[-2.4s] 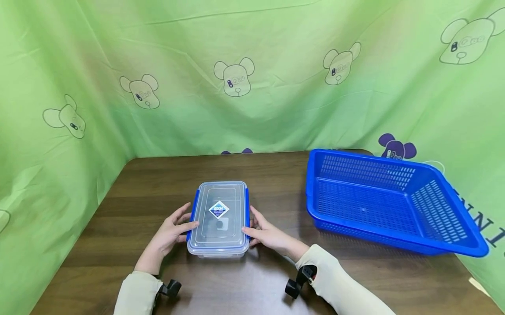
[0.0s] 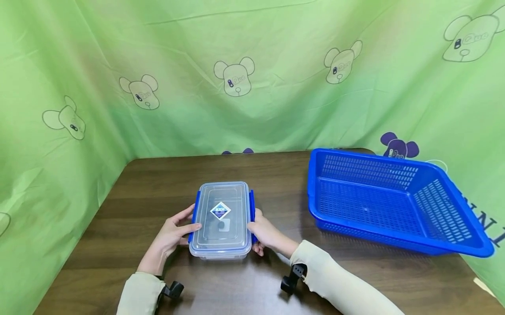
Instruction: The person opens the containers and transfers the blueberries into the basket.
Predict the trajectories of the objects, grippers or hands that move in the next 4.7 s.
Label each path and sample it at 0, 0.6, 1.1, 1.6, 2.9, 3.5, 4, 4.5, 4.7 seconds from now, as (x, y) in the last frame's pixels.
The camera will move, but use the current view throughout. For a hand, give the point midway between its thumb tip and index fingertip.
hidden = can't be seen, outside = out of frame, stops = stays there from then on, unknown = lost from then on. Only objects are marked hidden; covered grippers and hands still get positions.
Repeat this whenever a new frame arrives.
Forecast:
clear plastic lid with diamond label: (221, 217) (221, 217) (221, 217) (221, 217) (221, 217) (223, 218) (222, 218) (219, 210) (213, 209)
left hand: (212, 215) (211, 214) (209, 215) (210, 215) (210, 222) (208, 225) (209, 227) (204, 221) (198, 222)

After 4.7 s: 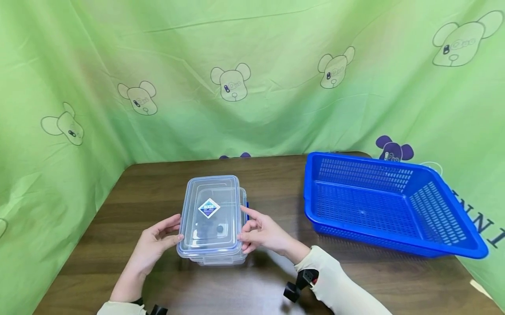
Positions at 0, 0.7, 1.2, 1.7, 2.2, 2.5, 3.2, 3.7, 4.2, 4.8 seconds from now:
clear plastic lid with diamond label: (210, 214) (156, 228) (139, 251) (140, 262) stops
left hand: (195, 226) (135, 242) (118, 266) unknown
right hand: (252, 222) (200, 233) (178, 261) (177, 275) (176, 281) (177, 275) (209, 230) (237, 205) (231, 210) (228, 221)

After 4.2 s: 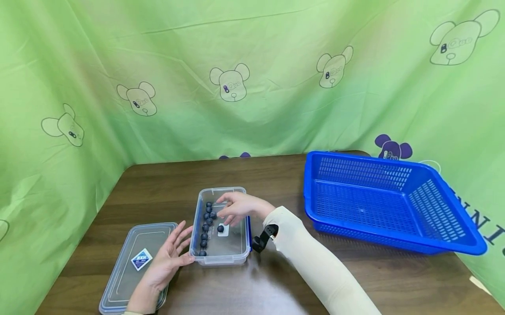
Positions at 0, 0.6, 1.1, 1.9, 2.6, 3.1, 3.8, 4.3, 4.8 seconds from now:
blueberry: (220, 228) (220, 228) (223, 229) (222, 225) (240, 196) (273, 180) (317, 175) (331, 193) (307, 189)
right hand: (231, 209) (229, 221) (233, 230) (231, 226) (250, 196) (284, 177) (331, 173) (347, 189) (348, 195)

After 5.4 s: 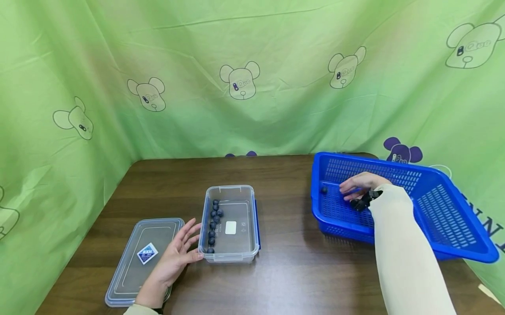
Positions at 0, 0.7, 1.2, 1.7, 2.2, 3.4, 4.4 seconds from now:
right hand: (352, 190) (337, 162) (308, 164) (272, 181) (245, 200) (234, 216) (236, 212)

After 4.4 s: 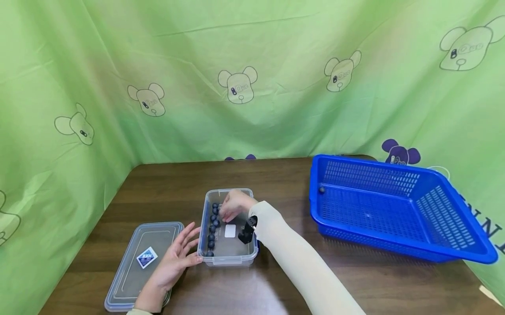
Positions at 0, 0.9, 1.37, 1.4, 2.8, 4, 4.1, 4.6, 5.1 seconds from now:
blueberry: (222, 215) (237, 192) (265, 180) (267, 179) (327, 193) (321, 199) stops
right hand: (235, 215) (253, 195) (279, 181) (281, 180) (338, 191) (334, 176) (333, 171) (313, 162) (276, 178)

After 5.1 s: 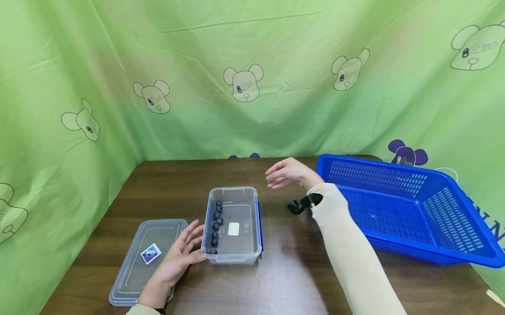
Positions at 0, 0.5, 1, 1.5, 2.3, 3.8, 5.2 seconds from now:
blueberry: (219, 221) (219, 221) (219, 221) (219, 221) (219, 217) (293, 173) (334, 189)
right hand: (281, 178) (245, 205) (233, 222) (232, 224) (232, 218) (304, 172) (346, 191)

